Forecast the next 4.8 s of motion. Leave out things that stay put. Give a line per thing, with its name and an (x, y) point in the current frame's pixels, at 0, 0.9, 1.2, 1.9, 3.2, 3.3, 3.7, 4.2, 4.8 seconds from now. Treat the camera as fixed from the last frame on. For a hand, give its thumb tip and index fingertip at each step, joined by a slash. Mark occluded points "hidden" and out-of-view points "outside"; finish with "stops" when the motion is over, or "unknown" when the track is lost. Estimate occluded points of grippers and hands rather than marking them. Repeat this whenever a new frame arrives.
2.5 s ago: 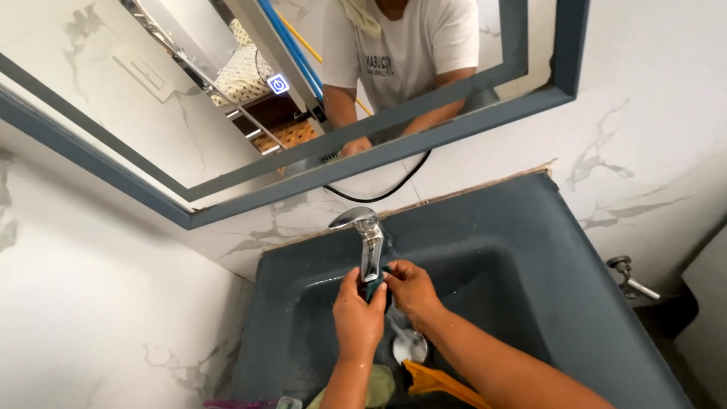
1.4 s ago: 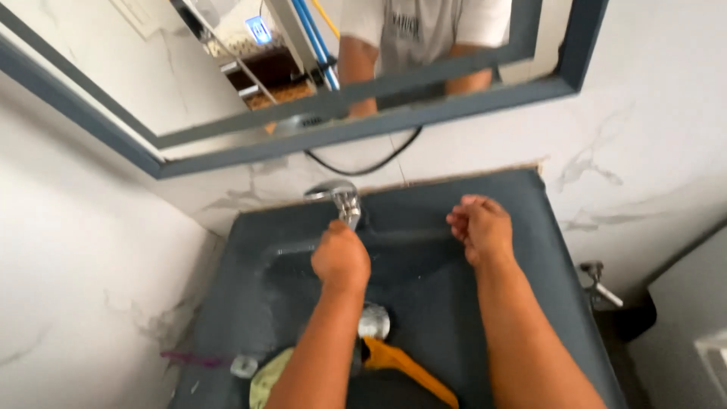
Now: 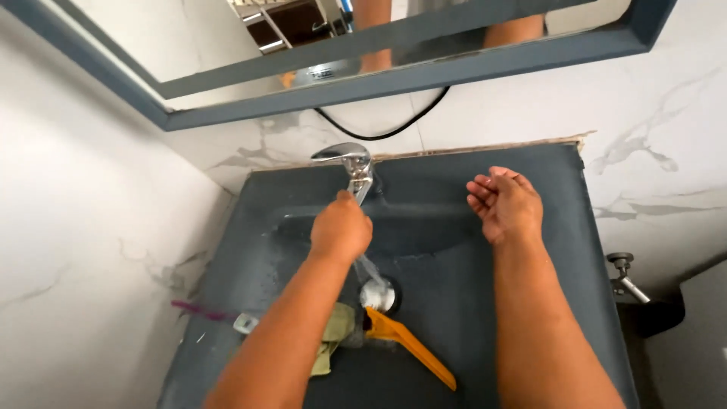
dark green scouring pad: hidden hidden (363, 242) hidden (360, 247) (356, 249) (340, 256) (366, 261) (358, 269)
left hand: (359, 216)/(344, 205) (358, 219)/(346, 209) (361, 224)/(345, 215) (363, 214)/(346, 207) (358, 231)/(341, 202) (358, 221)/(343, 201) (338, 251)/(339, 215) (363, 243)/(350, 240) (354, 260)/(343, 253)
right hand: (494, 176)/(492, 171) (490, 172)/(488, 172) (491, 175)/(490, 171) (490, 168)/(487, 168) (486, 173)/(483, 170) (484, 170)/(483, 169) (492, 169)/(489, 170) (494, 173)/(491, 169) (429, 239)/(433, 237)

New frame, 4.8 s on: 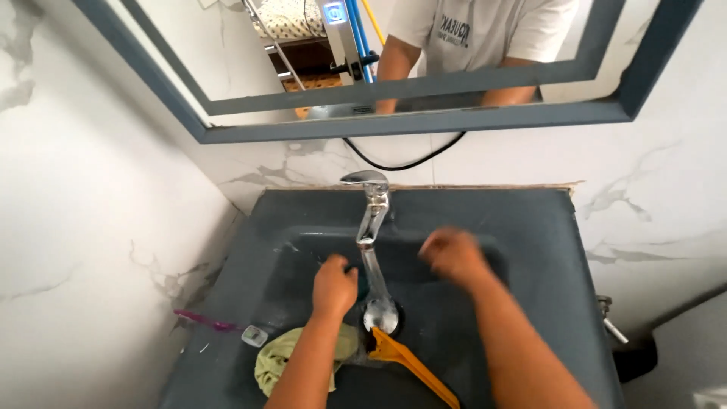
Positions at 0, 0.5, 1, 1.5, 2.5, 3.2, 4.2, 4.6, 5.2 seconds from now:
dark green scouring pad: (357, 276) (350, 291) (347, 286) (344, 288) (352, 291) stops
orange plastic scraper: (409, 360) (414, 313) (399, 269) (390, 252) (384, 254) (403, 252) (393, 274) stops
left hand: (354, 268)/(344, 261) (342, 280)/(337, 273) (340, 277)/(338, 272) (340, 280)/(338, 274) (348, 286)/(344, 279) (344, 280)/(342, 276) stops
right hand: (424, 252)/(428, 251) (419, 320)/(422, 312) (385, 276)/(390, 246) (399, 257)/(385, 232) (399, 264)/(388, 235) (388, 258)/(406, 233) (388, 244)/(384, 240) stops

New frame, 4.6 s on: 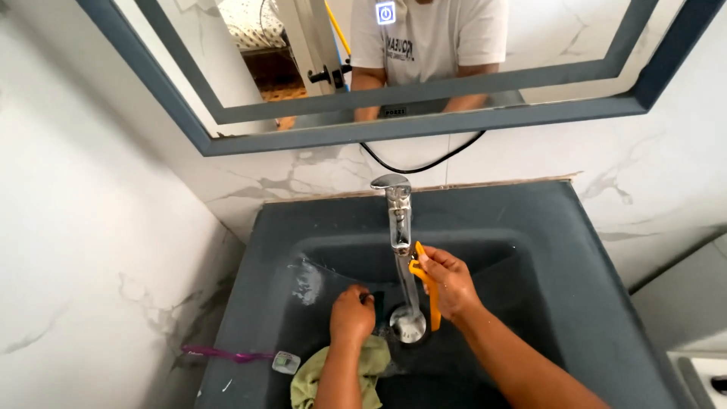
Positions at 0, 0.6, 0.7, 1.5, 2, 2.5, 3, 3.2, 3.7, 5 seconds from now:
orange plastic scraper: (431, 283) (427, 283) (430, 285) (425, 282) (433, 280) (430, 277) (431, 278) (432, 278) (424, 269) (431, 277)

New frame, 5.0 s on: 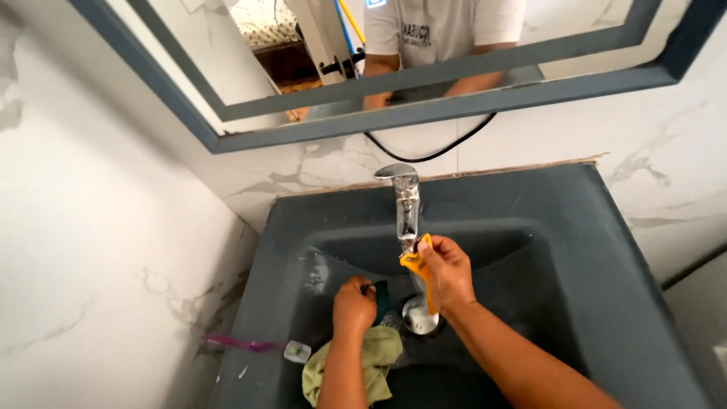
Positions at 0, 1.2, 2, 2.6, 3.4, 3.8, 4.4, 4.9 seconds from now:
dark green scouring pad: (379, 299) (367, 296) (362, 294) stops
orange plastic scraper: (424, 272) (420, 273) (414, 274) (411, 269) (408, 273) (405, 278) (406, 273) (420, 266)

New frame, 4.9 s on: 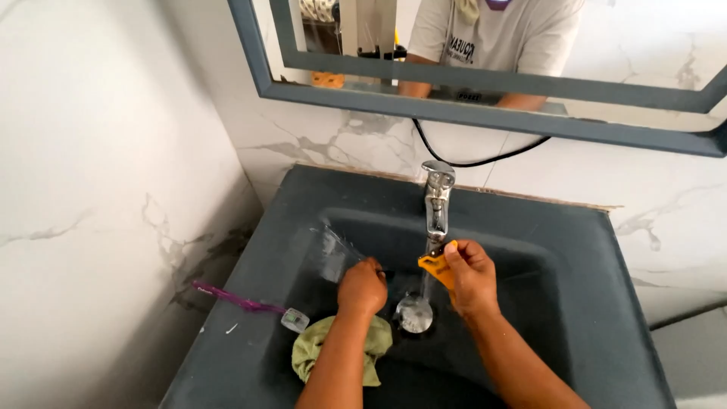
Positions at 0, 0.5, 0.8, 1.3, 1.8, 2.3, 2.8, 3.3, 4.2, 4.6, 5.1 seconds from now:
dark green scouring pad: (386, 278) (387, 281) (387, 280) (389, 279) (356, 289) stops
orange plastic scraper: (442, 268) (453, 264) (453, 264) (461, 267) (442, 285) (438, 302) (445, 291) (438, 296) (444, 286) (446, 289) (455, 263)
left hand: (380, 272)/(378, 267) (379, 274)/(377, 269) (379, 274)/(377, 270) (382, 277)/(379, 271) (414, 303)/(406, 284) (442, 285)/(440, 281) (451, 289)/(438, 280) (440, 284)/(433, 283) (450, 282)/(438, 271) (455, 294)/(444, 279) (447, 298)/(432, 286)
right hand: (449, 246)/(445, 247) (448, 245)/(449, 245) (447, 247)/(447, 244) (430, 250)/(439, 249) (450, 243)/(443, 249) (441, 257)/(434, 260) (447, 250)/(444, 255) (437, 253)/(431, 257) (445, 243)/(440, 250) (438, 252)/(429, 254) (451, 239)/(446, 238)

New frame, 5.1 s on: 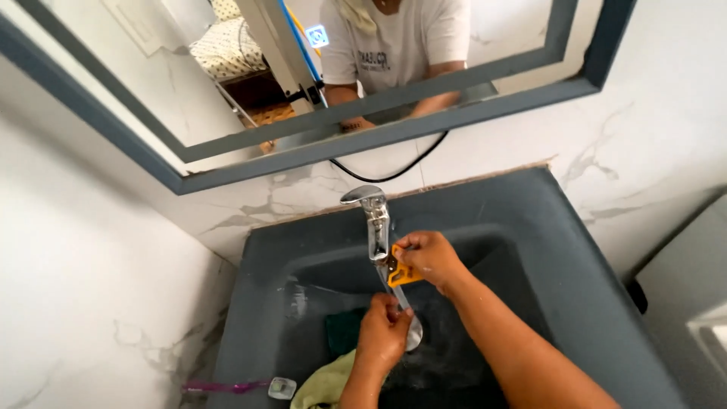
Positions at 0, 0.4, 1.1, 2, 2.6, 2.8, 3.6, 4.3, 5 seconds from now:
orange plastic scraper: (408, 273) (420, 281) (406, 277) (349, 300) (340, 302) (341, 304) (336, 306) (336, 311) (333, 314)
left hand: (410, 310)/(395, 303) (385, 310)/(369, 303) (378, 306)/(364, 295) (355, 287)/(355, 262) (353, 287)/(342, 265) (350, 284)/(344, 265) (348, 286)/(342, 267) (345, 288)/(331, 271) (343, 290)/(328, 272)
right hand: (396, 252)/(393, 252) (390, 265)/(394, 259) (399, 257)/(397, 261) (370, 220)/(371, 232) (356, 227)/(360, 236) (355, 226)/(360, 235) (356, 224)/(358, 231) stops

